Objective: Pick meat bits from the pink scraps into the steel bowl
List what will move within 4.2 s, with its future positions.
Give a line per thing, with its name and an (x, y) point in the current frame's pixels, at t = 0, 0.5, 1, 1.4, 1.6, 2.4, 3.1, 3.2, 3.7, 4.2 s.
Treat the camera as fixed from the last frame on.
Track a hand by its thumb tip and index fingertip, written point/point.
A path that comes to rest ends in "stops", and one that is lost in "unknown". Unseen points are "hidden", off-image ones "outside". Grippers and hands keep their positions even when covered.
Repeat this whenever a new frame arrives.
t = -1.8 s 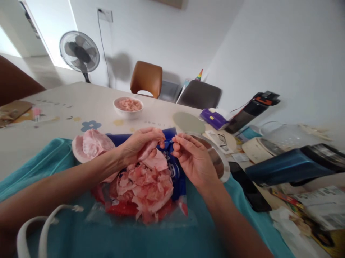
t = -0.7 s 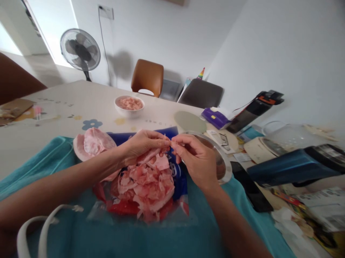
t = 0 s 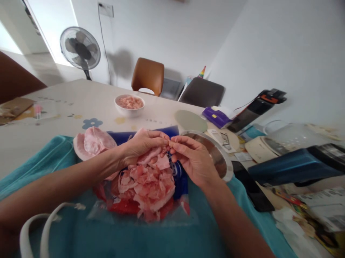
large pale pink scrap piece: (147, 148) (146, 147) (144, 144) (144, 145) (144, 145) (143, 154) (135, 164) (133, 164) (136, 166) (138, 162)
left hand: (171, 142)/(169, 144) (171, 142)/(167, 145) (173, 146)/(169, 147) (173, 145)/(169, 148) (173, 146)/(170, 148) (173, 164)/(169, 164) (150, 183)/(145, 182) (150, 184)/(145, 182) (149, 187)/(144, 184) (145, 179)/(141, 183)
right hand: (172, 143)/(172, 141) (171, 148)/(165, 145) (176, 138)/(171, 142) (177, 140)/(173, 143) (177, 140)/(175, 146) (214, 148)/(211, 148) (151, 189)/(149, 173) (151, 187)/(147, 176) (148, 186)/(145, 183) (157, 185)/(158, 179)

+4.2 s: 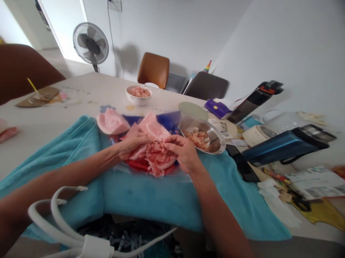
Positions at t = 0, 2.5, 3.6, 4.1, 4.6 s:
right hand: (164, 145)/(165, 143) (175, 149)/(173, 151) (167, 140)/(164, 143) (165, 139)/(161, 141) (164, 144)/(159, 134)

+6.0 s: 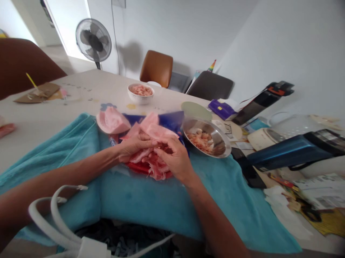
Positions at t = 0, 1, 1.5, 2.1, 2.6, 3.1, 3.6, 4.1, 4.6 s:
left hand: (159, 143)/(158, 149) (158, 144)/(160, 145) (157, 142)/(157, 145) (156, 139)/(154, 143) (155, 138)/(153, 144) (155, 138)/(153, 144) (155, 139)/(155, 144) (152, 139)/(154, 145) (152, 137)/(153, 143)
right hand: (157, 149)/(154, 143) (162, 146)/(165, 146) (163, 145)/(164, 143) (167, 145)/(166, 142) (166, 146)/(166, 141) (166, 145)/(167, 141) (209, 125)/(210, 126) (213, 126)/(220, 114) (163, 141)/(155, 134)

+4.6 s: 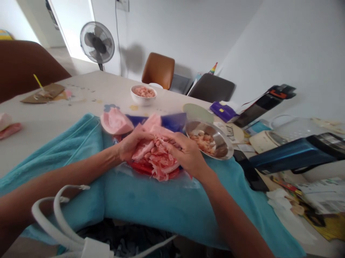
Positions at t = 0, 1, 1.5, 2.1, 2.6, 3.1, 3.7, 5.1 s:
right hand: (167, 142)/(159, 135) (161, 143)/(160, 144) (165, 143)/(165, 142) (198, 129)/(199, 129) (209, 131)/(207, 132) (167, 141)/(164, 140) (162, 142)/(159, 145) (177, 140)/(175, 148)

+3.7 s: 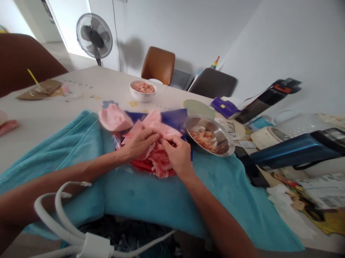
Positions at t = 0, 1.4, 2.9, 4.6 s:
left hand: (160, 136)/(162, 140) (159, 133)/(161, 137) (157, 141)/(167, 144) (157, 132)/(164, 135)
right hand: (162, 139)/(159, 141) (177, 136)/(175, 145) (164, 140)/(159, 139) (209, 126)/(211, 119)

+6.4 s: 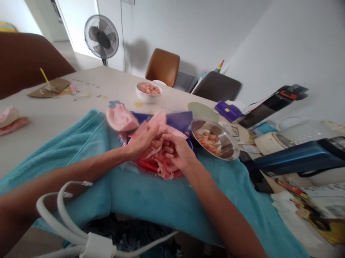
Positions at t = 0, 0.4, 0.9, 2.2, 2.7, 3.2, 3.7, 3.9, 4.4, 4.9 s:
right hand: (162, 136)/(166, 137) (166, 133)/(170, 140) (182, 129)/(182, 133) (162, 142)/(162, 144) (166, 141)/(167, 142) (167, 141)/(168, 141) (175, 137)/(175, 137) (193, 130)/(192, 129) (213, 129)/(210, 127) (159, 147)/(161, 143)

